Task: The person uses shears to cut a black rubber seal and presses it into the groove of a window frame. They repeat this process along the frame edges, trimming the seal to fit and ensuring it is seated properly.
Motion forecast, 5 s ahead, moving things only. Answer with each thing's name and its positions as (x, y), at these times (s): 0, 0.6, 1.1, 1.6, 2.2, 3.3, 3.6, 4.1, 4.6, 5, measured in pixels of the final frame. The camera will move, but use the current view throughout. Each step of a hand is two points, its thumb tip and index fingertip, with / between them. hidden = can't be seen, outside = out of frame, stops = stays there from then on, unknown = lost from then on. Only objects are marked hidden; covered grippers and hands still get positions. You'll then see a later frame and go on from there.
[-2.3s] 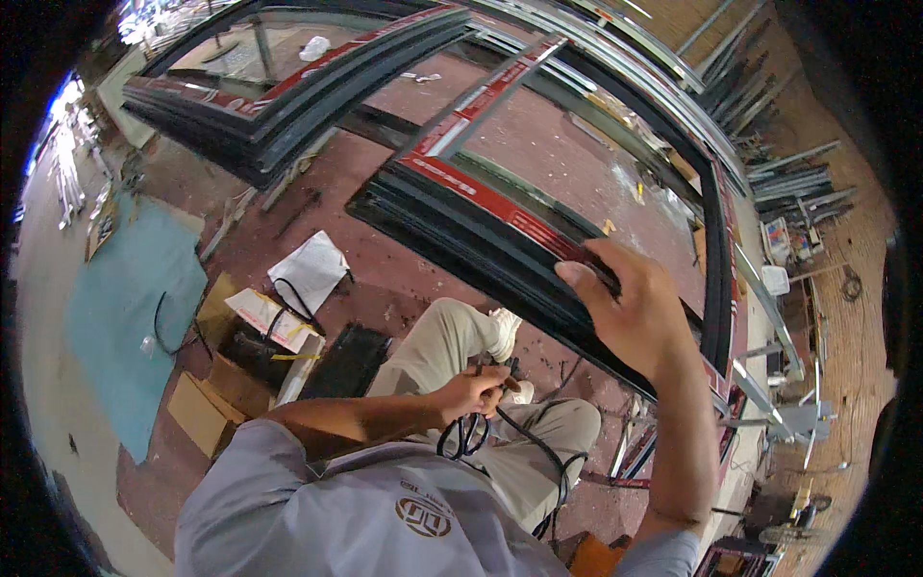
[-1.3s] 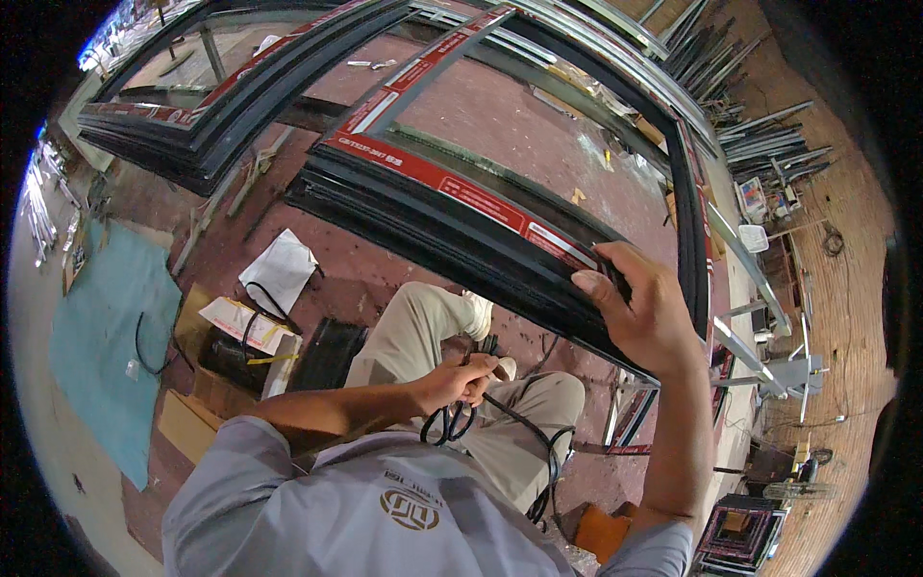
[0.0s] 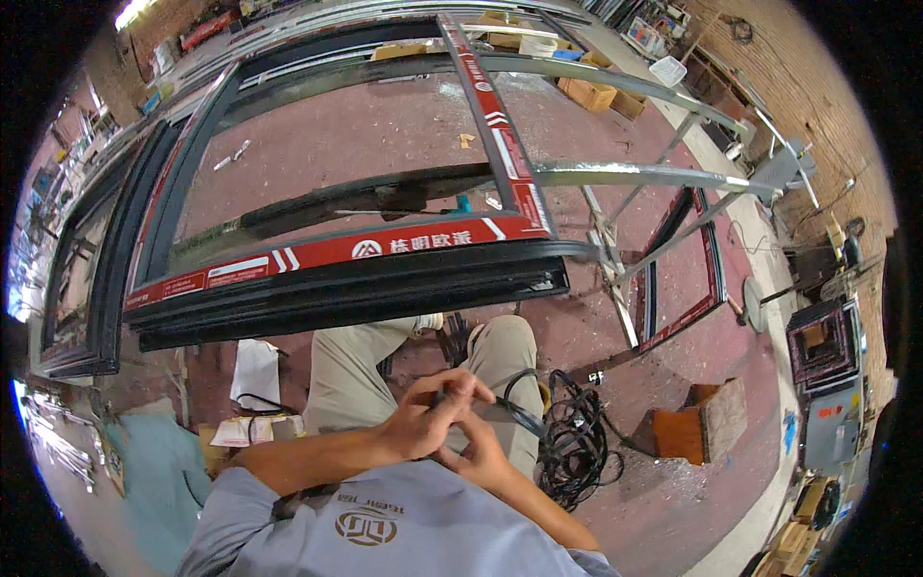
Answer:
black-handled shears: (444, 401) (540, 386) (557, 377) (562, 370) (560, 367) (582, 383) (577, 390) (582, 398) (578, 393) (573, 391)
cut length of black rubber seal: (490, 251) (490, 251) (536, 243) (528, 247) (526, 248) (550, 271) (559, 294) (544, 277) stops
left hand: (471, 386)/(490, 396) (599, 224)/(579, 195) (592, 259)/(610, 238) (588, 259)/(611, 240) (591, 261)/(614, 241) (548, 298)/(550, 268) (555, 318)/(550, 299) (544, 316)/(541, 305) (543, 321)/(530, 313) (542, 319)/(529, 310)
right hand: (435, 447)/(439, 417) (516, 403)/(519, 396) (532, 380)/(542, 393) (537, 365)/(560, 397) (530, 361)/(551, 391) (558, 398)/(552, 393) (566, 429)/(545, 407) (567, 445)/(562, 424) (559, 446)/(561, 427) (550, 448)/(553, 427)

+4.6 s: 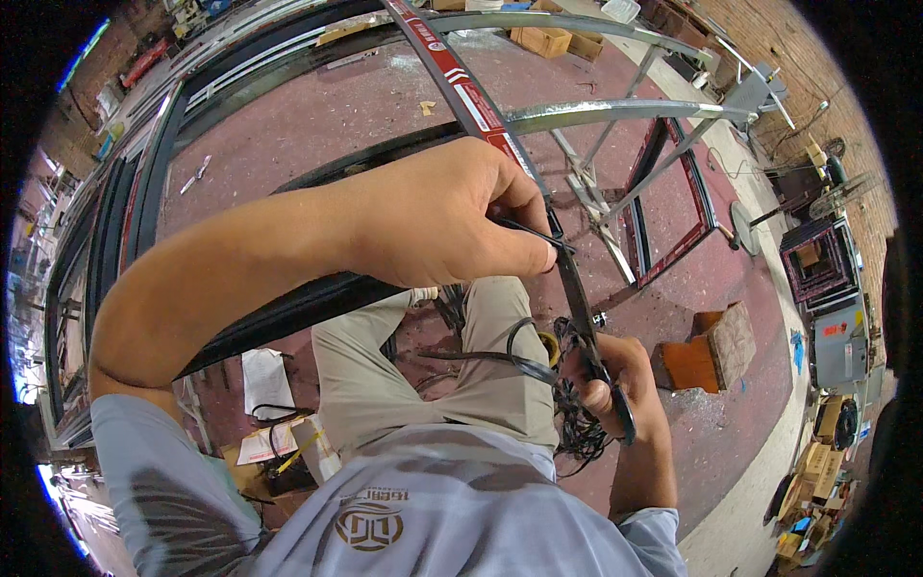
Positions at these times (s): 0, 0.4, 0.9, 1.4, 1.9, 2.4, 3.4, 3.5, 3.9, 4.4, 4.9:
black window frame with red tape: (296, 303) (296, 303) (296, 303) (296, 303) (296, 303) (506, 228) (476, 215) (483, 218) (458, 231) (415, 244) (383, 257)
black-handled shears: (588, 339) (583, 337) (580, 342) (576, 341) (584, 337) (511, 362) (484, 372) (485, 372) (487, 372) (489, 366) (498, 366)
cut length of black rubber seal: (534, 231) (534, 230) (532, 236) (530, 234) (535, 236) (522, 190) (494, 201) (491, 204) (466, 208) (449, 215) (421, 228)
left hand: (541, 271)/(526, 265) (540, 269)/(524, 263) (538, 276)/(525, 270) (536, 274)/(517, 267) (534, 262)/(530, 249) (516, 201)/(503, 179) (502, 194)/(458, 150) (492, 194)/(453, 152) (463, 211)/(419, 184) (418, 229)/(380, 203) (382, 242)/(342, 219)
right hand: (581, 397)/(577, 376) (572, 400)/(569, 378) (573, 405)/(567, 381) (565, 400)/(566, 380) (574, 369)/(551, 377) (495, 371)/(502, 392) (469, 380)/(491, 394) (470, 380)/(491, 395) (472, 379)/(494, 393) (475, 374)/(486, 387) (482, 370)/(491, 383)

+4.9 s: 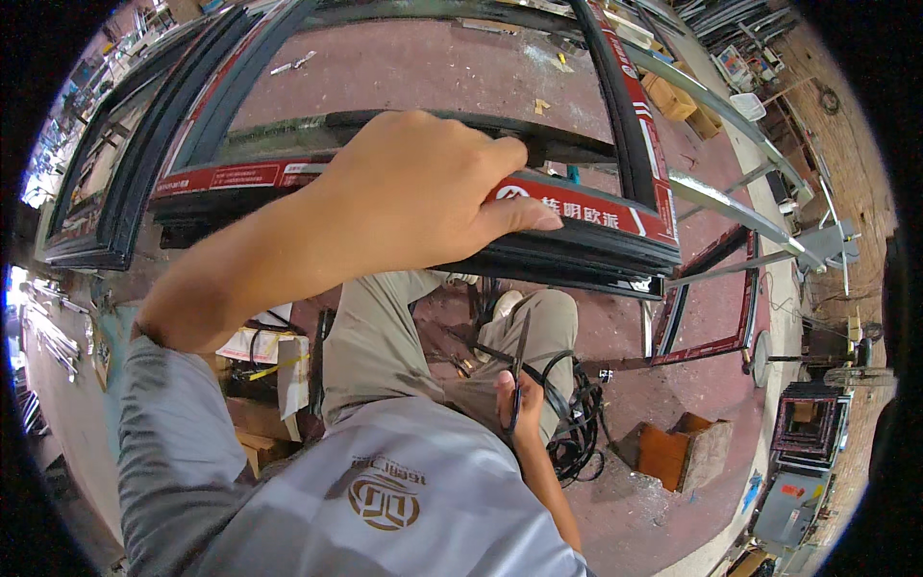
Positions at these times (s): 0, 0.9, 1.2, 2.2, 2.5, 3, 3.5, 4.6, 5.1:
black window frame with red tape: (526, 238) (459, 215) (450, 205) (533, 114) (545, 113) (499, 137) (512, 152) stops
black-handled shears: (516, 378) (513, 379) (507, 373) (497, 377) (500, 376) (508, 372) (554, 387) (651, 426) (638, 439)
long black rubber seal strip: (541, 378) (541, 378) (541, 378) (541, 378) (541, 378) (541, 378) (502, 360) (509, 365) (495, 374)
cut length of black rubber seal: (562, 228) (422, 207) (427, 205) hidden hidden hidden hidden hidden hidden
left hand: (530, 223)/(491, 177) (377, 205)/(350, 160) (392, 224)/(370, 152) (383, 241)/(421, 118) (489, 171)/(480, 81) (458, 163)/(416, 94) (449, 194)/(442, 145) (437, 345)/(443, 337) (436, 309)/(438, 283)
right hand: (502, 375)/(502, 390) (500, 370)/(498, 388) (491, 370)/(494, 388) (482, 366)/(485, 386) (482, 369)/(494, 389) (489, 369)/(496, 388) (533, 384)/(555, 390) (631, 403)/(647, 416) (600, 416)/(622, 425)

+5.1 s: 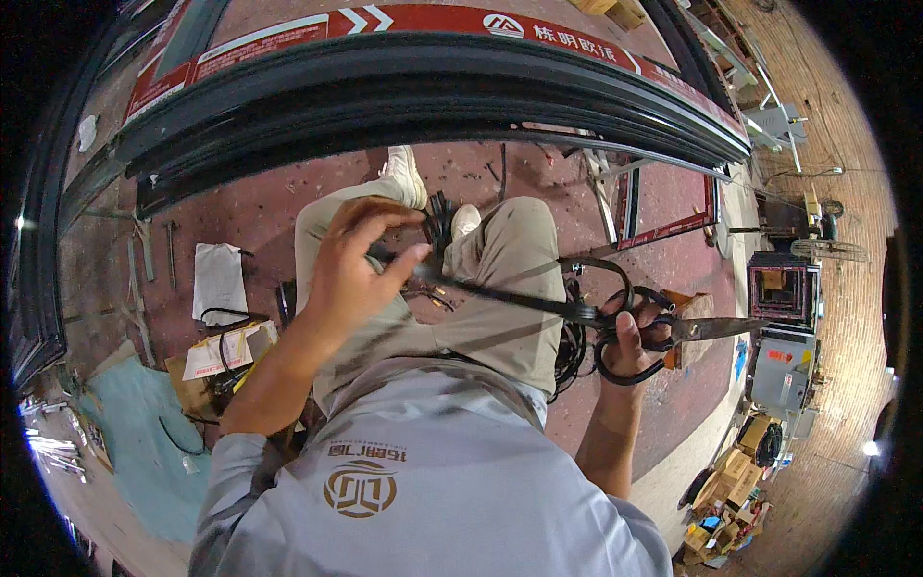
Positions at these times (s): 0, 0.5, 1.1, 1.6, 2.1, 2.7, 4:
black-handled shears: (663, 330) (648, 331) (733, 329) (816, 368) (655, 285) (543, 312) (509, 297)
long black rubber seal strip: (512, 299) (530, 340) (509, 263) (515, 307) (470, 287) (441, 300) (413, 319)
left hand: (419, 245)/(413, 215) (514, 336)/(511, 311) (312, 241)/(310, 244) (161, 231)/(168, 239) (364, 310)/(369, 299) (366, 308)/(366, 296) (364, 269)/(374, 263)
right hand: (621, 314)/(641, 319) (590, 316)/(613, 316) (740, 303)/(732, 302) (817, 347)/(811, 348) (637, 278)/(639, 282) (510, 317)/(525, 305) (479, 327)/(502, 313)

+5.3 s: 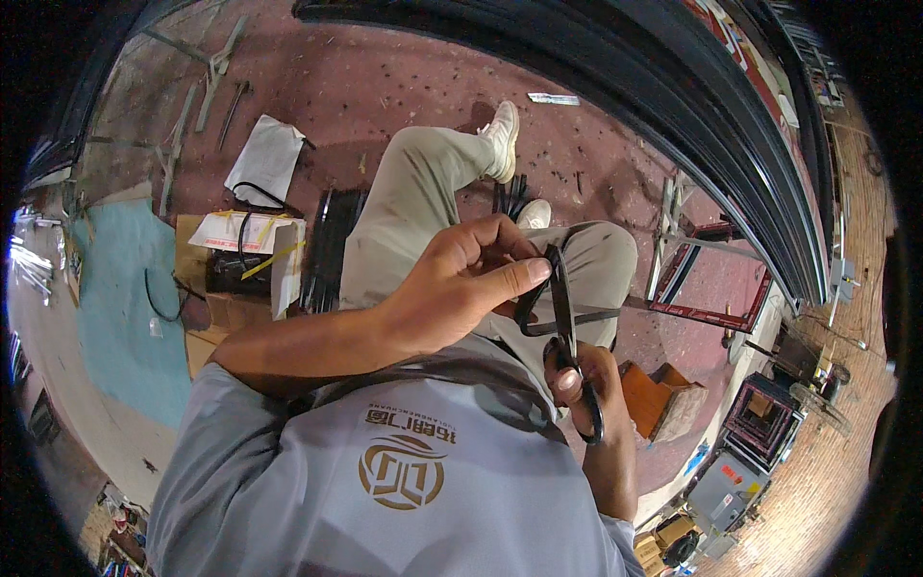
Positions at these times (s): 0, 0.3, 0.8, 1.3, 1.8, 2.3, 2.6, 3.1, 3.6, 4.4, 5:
black window frame with red tape: (678, 65) (678, 65) (678, 65) (678, 65) (678, 65) (678, 65) (678, 65) (678, 65) (678, 65) (598, 77) (580, 92)
black-handled shears: (568, 346) (567, 345) (568, 351) (563, 353) (560, 356) (579, 331) (562, 324) (497, 285) (436, 234) (419, 180) (435, 199)
long black rubber seal strip: (531, 326) (529, 325) (526, 329) (523, 333) (522, 336) (529, 329) (539, 326) (537, 271) (676, 241) (702, 325) (672, 286)
left hand: (541, 268)/(532, 267) (539, 272)/(531, 269) (540, 276)/(533, 273) (540, 275)/(530, 277) (536, 281)/(530, 281) (536, 255)/(530, 254) (510, 229)/(549, 227) (515, 240)/(549, 225) (429, 158)/(468, 183) (355, 26)/(454, 97) (374, 34)/(496, 117)
right hand: (550, 375)/(554, 381) (550, 374)/(555, 381) (554, 381)/(556, 384) (538, 379)/(551, 387) (539, 376)/(548, 384) (549, 350)/(552, 357) (518, 356)/(543, 345) (606, 280)/(570, 260) (681, 299)/(676, 276) (644, 66)/(730, 119) (605, 59)/(662, 38)

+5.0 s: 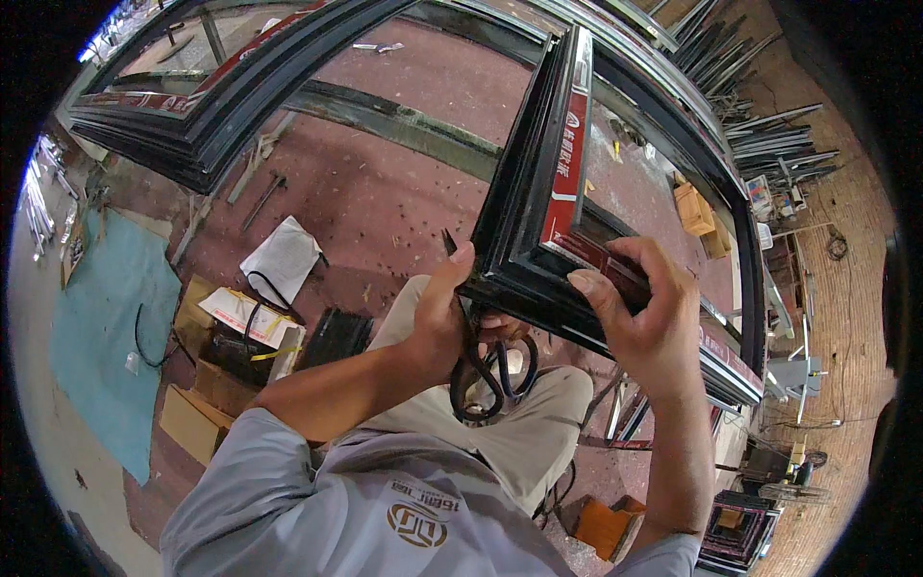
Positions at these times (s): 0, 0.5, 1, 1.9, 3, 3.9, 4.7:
black window frame with red tape: (562, 281) (552, 290) (572, 284) (568, 282) (580, 288) (601, 297) (616, 313)
black-handled shears: (479, 343) (479, 344) (477, 339) (449, 322) (449, 327) (455, 342) (463, 319)
long black rubber seal strip: (603, 392) (603, 388) (599, 383) (603, 378) (609, 385) (616, 390) (641, 384)
left hand: (463, 236)/(518, 302) (466, 237)/(531, 274) (472, 236)/(529, 275) (476, 223)/(527, 266) (516, 245)/(534, 261) (535, 269)/(539, 255) (514, 265)/(524, 258)
right hand: (578, 278)/(611, 258) (565, 266)/(590, 243) (586, 288)/(606, 262) (588, 287)/(608, 267) (606, 301)/(618, 268) (630, 318)/(644, 287) (644, 323)/(655, 293)

